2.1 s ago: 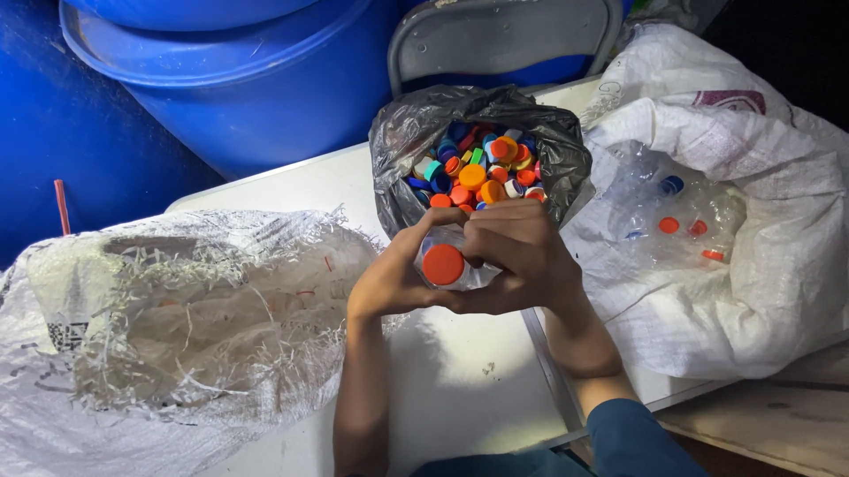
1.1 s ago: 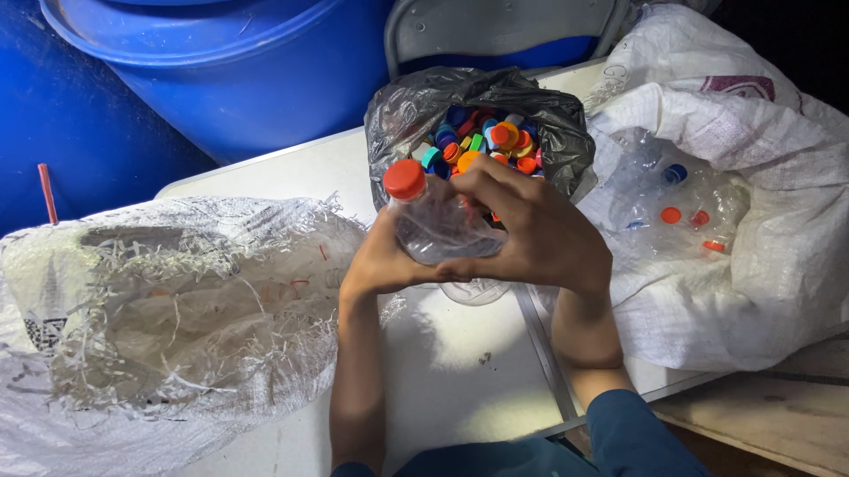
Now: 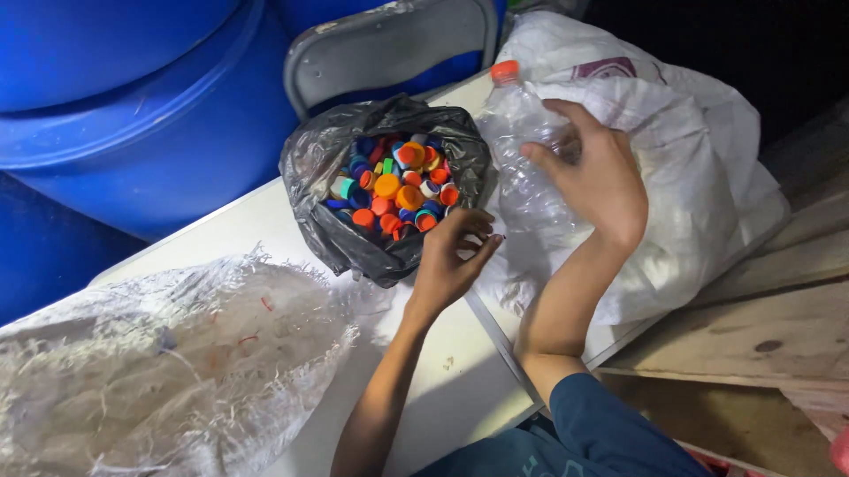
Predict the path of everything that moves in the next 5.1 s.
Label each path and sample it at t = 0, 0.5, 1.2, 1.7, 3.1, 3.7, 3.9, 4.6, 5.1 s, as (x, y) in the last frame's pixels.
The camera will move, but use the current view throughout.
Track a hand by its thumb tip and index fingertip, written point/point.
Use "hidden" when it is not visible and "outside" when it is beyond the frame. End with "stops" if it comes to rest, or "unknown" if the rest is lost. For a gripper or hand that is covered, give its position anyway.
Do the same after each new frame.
large clear bottle with orange cap: (528, 159) (557, 156) (570, 150) stops
crumpled clear plastic bottle: hidden hidden hidden (317, 315) (272, 235) (273, 228) (285, 223) (301, 226) (319, 236)
left hand: (499, 241)/(488, 221) (528, 230)/(530, 207) (346, 335)/(337, 311) (313, 323)/(302, 307) (304, 229)/(288, 213) (307, 222)/(290, 211) (319, 220)/(302, 215) (312, 233)/(310, 209) (326, 238)/(324, 218)
right hand: (522, 154)/(547, 106) (591, 136)/(613, 126) (346, 244)/(333, 222) (339, 316)/(332, 294) (412, 167)/(393, 140) (376, 184)/(372, 176) (385, 167)/(385, 162) (355, 196)/(337, 173) (370, 196)/(351, 165)

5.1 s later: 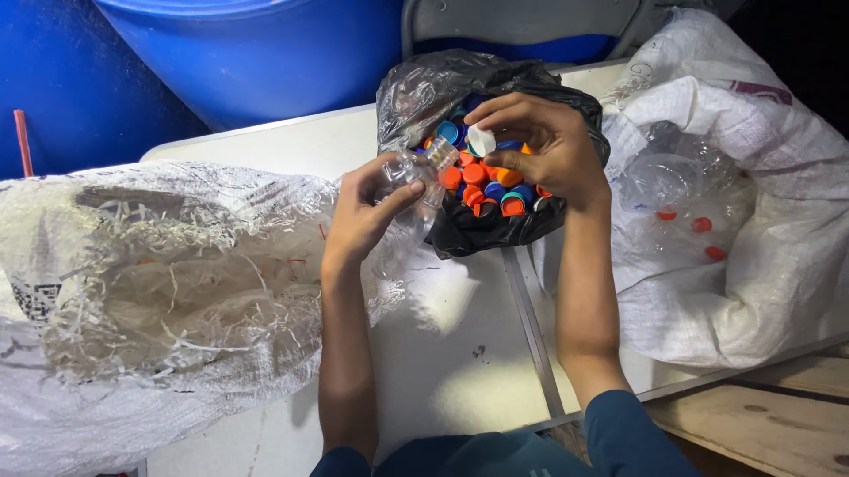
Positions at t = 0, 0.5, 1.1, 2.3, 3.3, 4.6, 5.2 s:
crumpled clear plastic bottle: (411, 183) (425, 207) (431, 204) (456, 126) (720, 225) hidden hidden
white bottle cap: (482, 139) (470, 178) (466, 174) (452, 21) (759, 168) hidden hidden
left hand: (420, 187)/(420, 167) (433, 208)/(439, 198) (460, 218)/(445, 174) (444, 185)/(422, 136) (638, 264)/(642, 248) (384, 298)/(386, 296) (336, 272)/(323, 226)
right hand: (481, 159)/(479, 120) (479, 199)/(469, 169) (462, 140)/(470, 162) (499, 161)/(458, 119) (741, 223)/(757, 210) (345, 267)/(327, 232) (350, 253)/(335, 233)

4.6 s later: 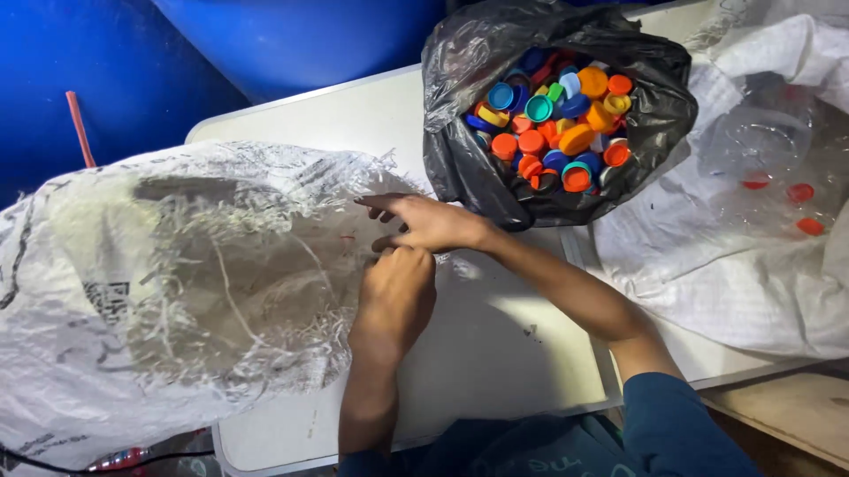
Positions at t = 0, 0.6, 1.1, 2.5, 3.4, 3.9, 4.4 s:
small clear plastic bottle: hidden hidden hidden (467, 157) (450, 139) (452, 146) (466, 159)
orange bottle cap: hidden hidden hidden hidden (501, 156) (529, 119) (521, 133)
left hand: (422, 270)/(424, 268) (373, 243)/(360, 196) (357, 225)/(350, 185) (502, 164)/(455, 109) (472, 137)/(448, 106) (475, 141)/(461, 112) (484, 153)/(476, 130)
right hand: (382, 238)/(364, 202) (387, 223)/(371, 203) (412, 179)/(393, 166) (514, 125)/(515, 107) (495, 161)/(497, 144) (523, 140)/(523, 105) (519, 155)/(519, 123)

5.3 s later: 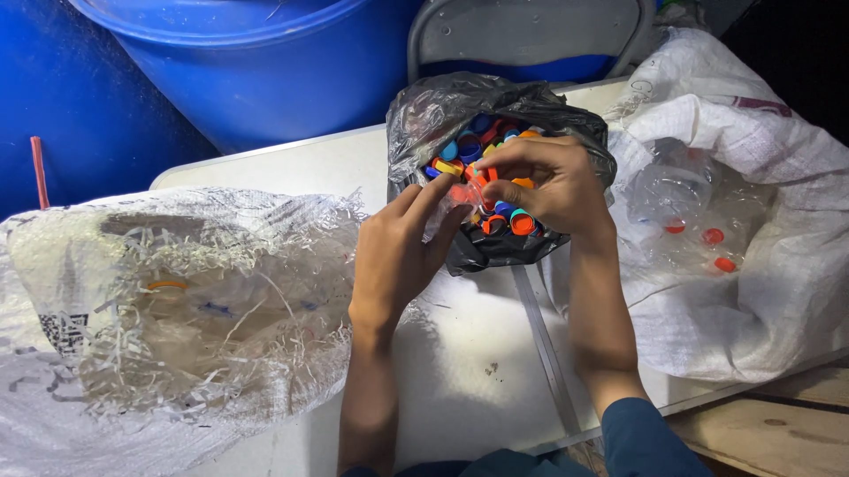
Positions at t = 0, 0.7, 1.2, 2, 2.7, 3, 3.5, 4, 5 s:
small clear plastic bottle: (443, 207) (441, 208) (443, 198) (448, 202) (447, 206) (443, 201) (447, 200) (429, 194) (449, 212)
left hand: (466, 209)/(454, 174) (461, 206)/(452, 176) (458, 198)/(441, 163) (464, 202)/(452, 171) (467, 209)/(456, 173) (463, 201)/(452, 171) (467, 202)/(452, 173) (451, 191)/(440, 165) (470, 213)/(455, 181)
right hand: (486, 196)/(484, 166) (484, 207)/(483, 169) (483, 175)/(474, 159) (492, 201)/(491, 177) (487, 202)/(487, 173) (481, 192)/(477, 166) (478, 187)/(475, 170) (483, 191)/(475, 153) (485, 221)/(481, 181)

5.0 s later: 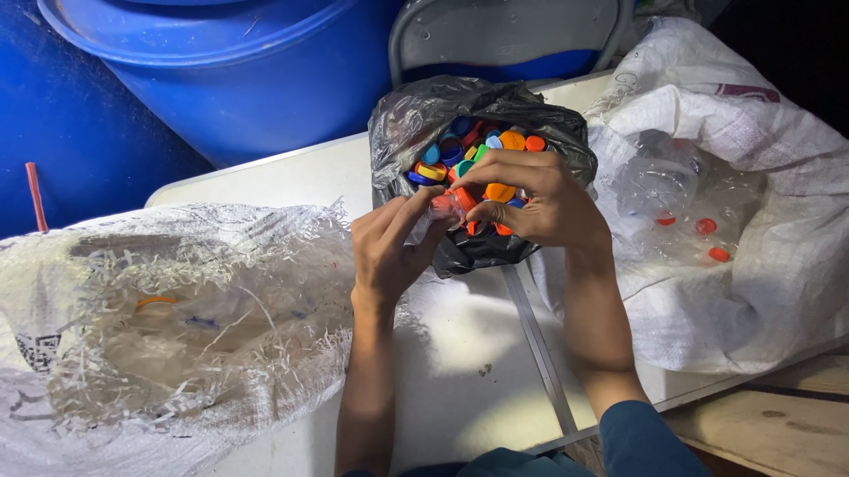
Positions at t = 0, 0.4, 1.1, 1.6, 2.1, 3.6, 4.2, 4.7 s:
small clear plastic bottle: (435, 216) (469, 216) (689, 227) (705, 243) stops
orange bottle cap: (464, 200) (515, 196) (744, 214) hidden hidden (754, 227) stops
clear plastic bottle: hidden hidden hidden hidden hidden (423, 245) (429, 208) (435, 216)
left hand: (455, 216)/(437, 185) (483, 226)/(460, 178) (651, 283)/(665, 256) (630, 292)/(634, 272) (409, 336)/(395, 315) (424, 274)/(406, 212) (468, 219)/(428, 163) (465, 223)/(437, 182)
right hand: (468, 223)/(462, 184) (502, 225)/(500, 176) (720, 224)/(742, 204) (705, 191)/(728, 153) (375, 278)/(360, 261) (475, 217)/(465, 198) (474, 200)/(464, 196) (457, 179)/(452, 169)

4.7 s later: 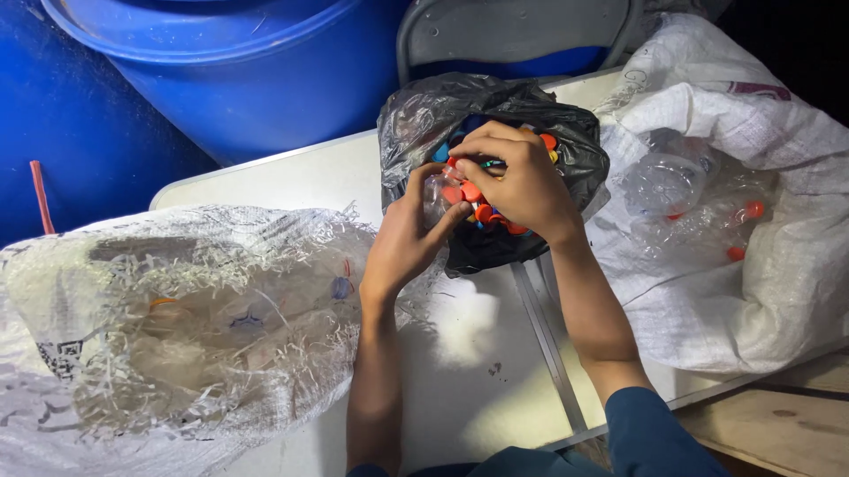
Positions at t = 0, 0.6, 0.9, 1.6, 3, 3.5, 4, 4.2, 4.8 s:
clear plastic bottle: (439, 199) (444, 213) (450, 225) (439, 209) (454, 198) (529, 203) (765, 205) (695, 208) (682, 194)
red-orange bottle cap: (455, 163) (461, 175) (471, 186) (456, 174) (487, 218) (536, 159) (813, 168) (730, 173) (732, 158)
white woven sack with purple print: (723, 205) (723, 205) (723, 205) (723, 205) (723, 205) (723, 205) (723, 205) (723, 205) (737, 223)
left hand: (469, 205)/(441, 165) (479, 226)/(452, 171) (485, 235)/(466, 186) (473, 222)/(436, 161) (456, 219)/(441, 160) (525, 241)/(511, 197) (629, 280)/(639, 252) (622, 294)/(634, 253) (589, 308)/(632, 251)
right hand: (461, 161)/(456, 151) (466, 190)/(458, 163) (481, 203)/(469, 177) (449, 187)/(450, 162) (470, 242)/(490, 195) (551, 224)/(581, 140) (753, 195)/(799, 178) (703, 205)/(719, 188) (744, 188)/(842, 159)

